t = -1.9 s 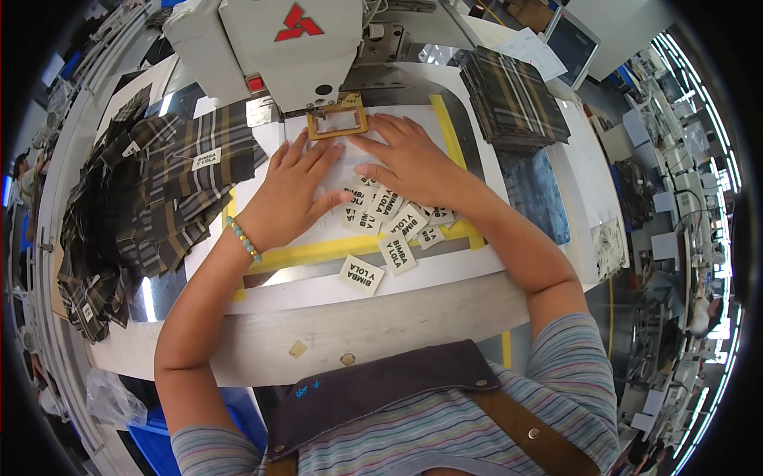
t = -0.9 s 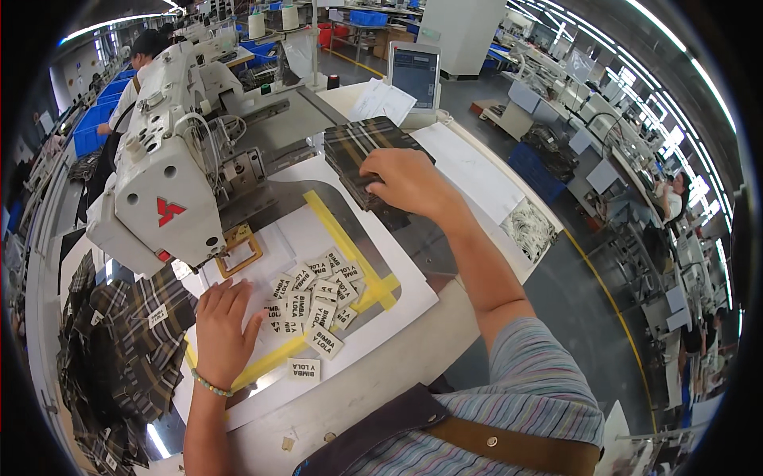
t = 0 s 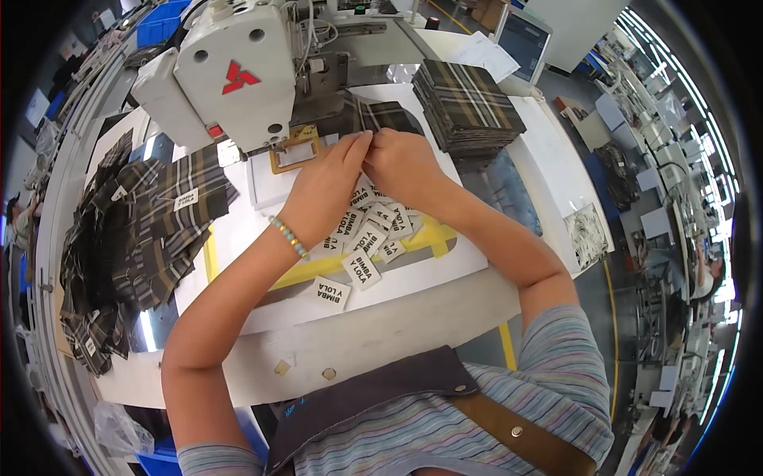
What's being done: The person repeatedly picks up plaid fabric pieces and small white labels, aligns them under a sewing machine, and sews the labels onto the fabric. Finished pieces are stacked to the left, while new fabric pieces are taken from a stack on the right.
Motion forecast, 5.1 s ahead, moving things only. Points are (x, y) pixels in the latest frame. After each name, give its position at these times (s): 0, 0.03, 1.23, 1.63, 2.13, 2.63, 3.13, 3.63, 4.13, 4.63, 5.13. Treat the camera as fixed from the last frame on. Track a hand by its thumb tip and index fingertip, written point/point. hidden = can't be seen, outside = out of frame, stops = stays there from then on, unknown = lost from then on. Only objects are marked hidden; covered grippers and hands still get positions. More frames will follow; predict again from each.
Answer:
plaid fabric piece: (377, 119) (373, 121) (372, 145) (335, 148) (379, 147) (324, 151) (302, 164) (300, 164) stops
left hand: (355, 178)/(367, 143) (353, 175)/(365, 144) (321, 174)/(330, 164) (299, 195)/(308, 185) (322, 184)/(332, 173) (287, 202)/(292, 191) (255, 220)/(261, 197) (262, 226)/(263, 205) (255, 222)/(256, 204) (263, 228)/(263, 205) (259, 224)/(258, 202)
right hand: (370, 161)/(371, 161) (368, 165)/(370, 163) (400, 177)/(396, 175) (370, 164)/(366, 162) (406, 181)/(400, 176) (362, 172)/(356, 168) (364, 177)/(350, 164) (361, 178)/(344, 160) (364, 182)/(349, 168) (365, 180)/(355, 175) (356, 193)/(347, 181)

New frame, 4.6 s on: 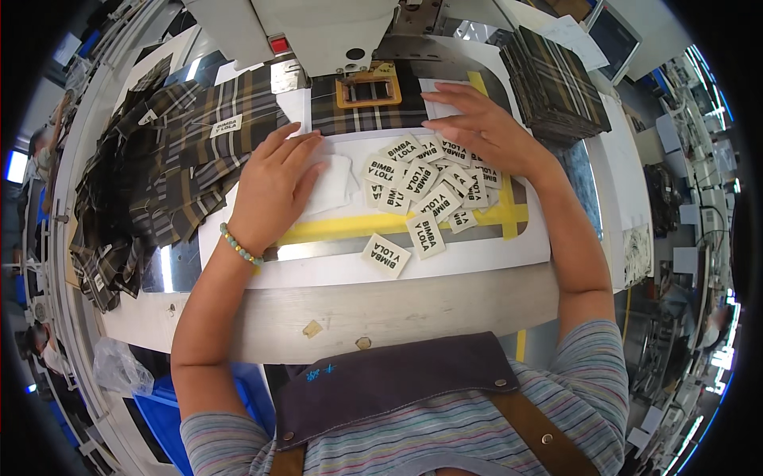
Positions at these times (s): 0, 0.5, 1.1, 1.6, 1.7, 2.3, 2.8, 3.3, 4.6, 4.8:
white BIMBA Y LOLA label: hidden hidden (441, 148) (471, 136) (462, 149) (427, 109) (368, 98) (370, 99) (365, 98) (364, 98)
white BIMBA Y LOLA label: (386, 256) (386, 256) (415, 233) (446, 212) stops
left hand: (316, 167)/(320, 140) (312, 161)/(316, 135) (414, 252)/(422, 146) (446, 172)/(437, 142) (445, 158)/(435, 142) (371, 139)/(373, 131) (335, 132)/(341, 115) (353, 138)/(358, 106) (333, 139)/(333, 114) (334, 138)/(332, 112)
right hand: (444, 135)/(430, 127) (433, 147)/(423, 131) (450, 138)/(449, 136) (463, 114)/(455, 118) (452, 126)/(442, 129) (434, 104)/(431, 101) (375, 92)/(377, 88) (376, 92)/(376, 86) (393, 111)/(363, 106) (392, 110)/(361, 106)

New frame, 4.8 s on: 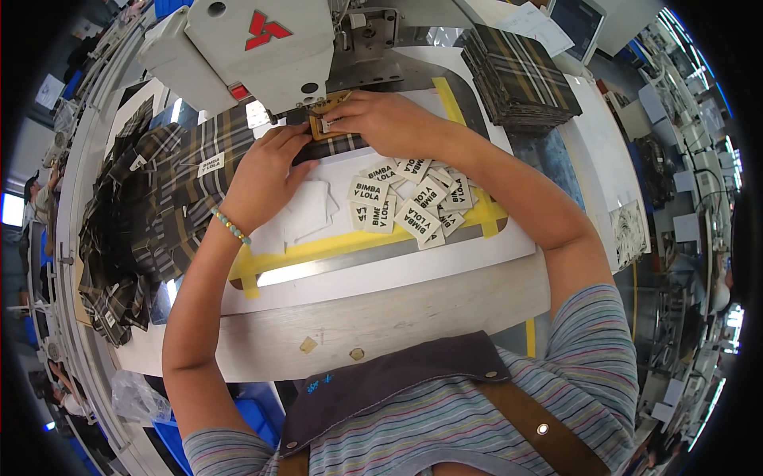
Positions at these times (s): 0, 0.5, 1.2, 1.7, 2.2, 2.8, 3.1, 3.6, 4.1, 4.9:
plaid fabric piece: (339, 127) (339, 129) (338, 113) (342, 116) (317, 131) (317, 128) (316, 123) (316, 114) (315, 119) (306, 136)
white BIMBA Y LOLA label: (334, 121) (333, 123) (333, 110) (337, 110) (315, 126) (317, 124) (317, 119) (312, 113) (312, 113) (315, 140)
left hand: (310, 164)/(305, 140) (307, 163)/(306, 139) (278, 170)/(279, 144) (293, 165)/(301, 133) (303, 165)/(312, 134) (305, 162)/(315, 132) (304, 157)/(316, 128) (284, 142)/(287, 124) (271, 154)/(266, 130) (267, 158)/(258, 156)
right hand: (363, 129)/(333, 129) (359, 130)/(333, 132) (359, 115)/(339, 115) (425, 101)/(409, 94) (420, 107)/(407, 101) (419, 107)/(408, 101) (419, 107)/(408, 102) (403, 112)/(389, 102) (364, 132)/(359, 118) (365, 148)/(365, 140)

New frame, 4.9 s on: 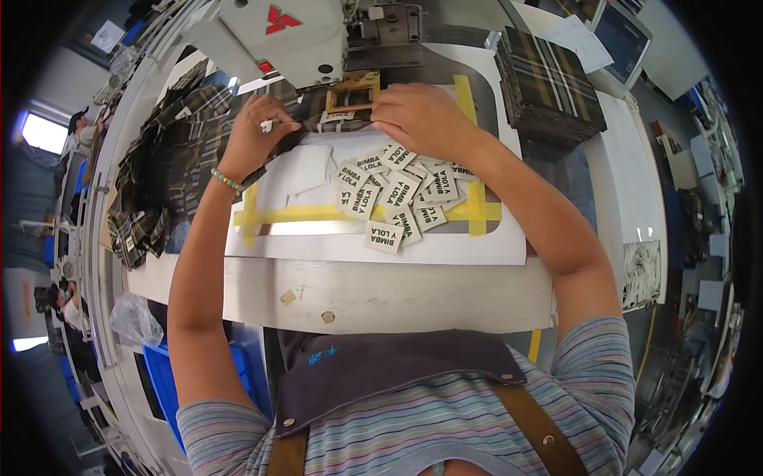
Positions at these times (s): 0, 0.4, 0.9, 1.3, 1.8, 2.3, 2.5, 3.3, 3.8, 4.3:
plaid fabric piece: (328, 111) (257, 124) (271, 114) (274, 116) (269, 114) stops
white BIMBA Y LOLA label: (337, 115) (259, 124) (268, 116) (276, 110) (270, 110) (262, 116) stops
left hand: (295, 125)/(287, 122) (221, 153)/(220, 142) (285, 127)/(285, 100) (281, 132)/(280, 106) (276, 131)/(276, 107) (309, 182)/(315, 139) (309, 193)/(320, 146) (304, 199)/(318, 149) (286, 138)/(294, 154) (300, 163)/(316, 166)
right hand: (379, 129)/(382, 122) (384, 113)/(378, 105) (356, 141)/(347, 129) (294, 205)/(280, 196) (317, 175)/(308, 171) (336, 187)/(329, 178) (330, 187)/(329, 183) (330, 194)/(325, 185) (319, 191)/(327, 186) (313, 186)/(327, 184)

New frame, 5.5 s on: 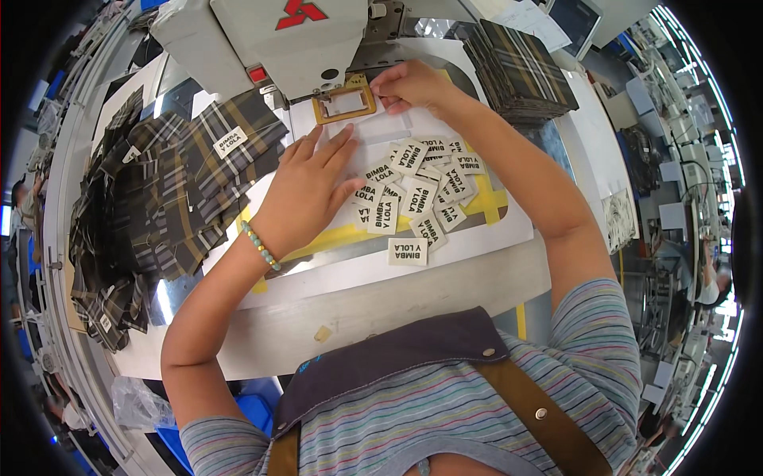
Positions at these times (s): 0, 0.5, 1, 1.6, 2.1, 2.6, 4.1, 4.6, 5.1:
plaid fabric piece: (527, 65) (527, 65) (527, 65) (527, 65) (521, 62) (520, 61) (412, 96) (343, 110) (343, 114)
left hand: (355, 184)/(351, 140) (336, 180)/(331, 133) (344, 184)/(335, 131) (351, 176)/(341, 119) (248, 172)/(251, 136) (311, 185)/(316, 159) (369, 151)/(379, 139) (286, 160)/(295, 143) (292, 182)/(292, 151)
right hand: (372, 89)/(367, 90) (389, 133)/(378, 114) (372, 155)/(362, 120) (382, 143)/(377, 115) (527, 94)/(526, 82) (533, 90)/(532, 80) (462, 127)/(459, 124) (396, 126)/(390, 116) (417, 142)/(399, 115)

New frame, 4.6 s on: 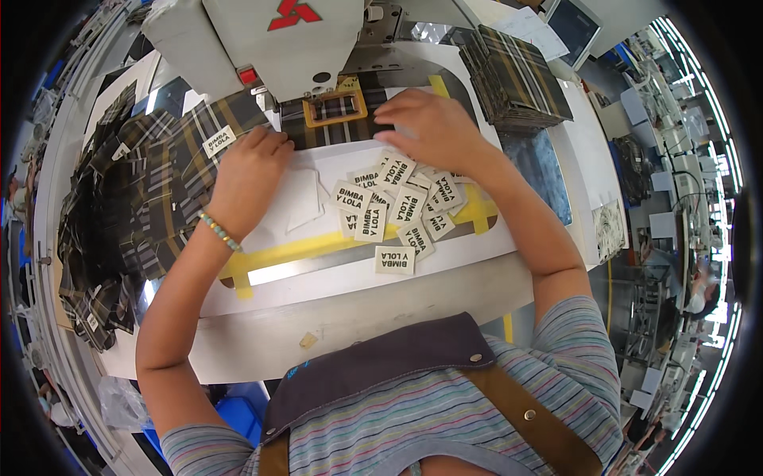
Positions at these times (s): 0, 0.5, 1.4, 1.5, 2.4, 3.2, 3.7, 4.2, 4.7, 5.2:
white BIMBA Y LOLA label: (395, 170) (395, 170) (395, 170) (395, 170) (395, 171) (368, 146) (362, 108) (337, 114) stops
left hand: (276, 162)/(286, 145) (281, 185)/(283, 154) (282, 188)/(294, 153) (284, 187)/(296, 153) (279, 180)/(288, 160) (362, 151)/(368, 149) (315, 150)/(316, 139) (318, 156)/(322, 129) (316, 149)/(319, 125) (317, 148)/(320, 124)
right hand: (389, 132)/(384, 121) (409, 149)/(393, 121) (403, 162)/(390, 132) (404, 164)/(392, 134) (402, 163)/(395, 147) (384, 133)/(379, 118) (371, 104)/(369, 99) (347, 105)/(345, 102) (345, 103)/(343, 101) (371, 121)/(355, 114)

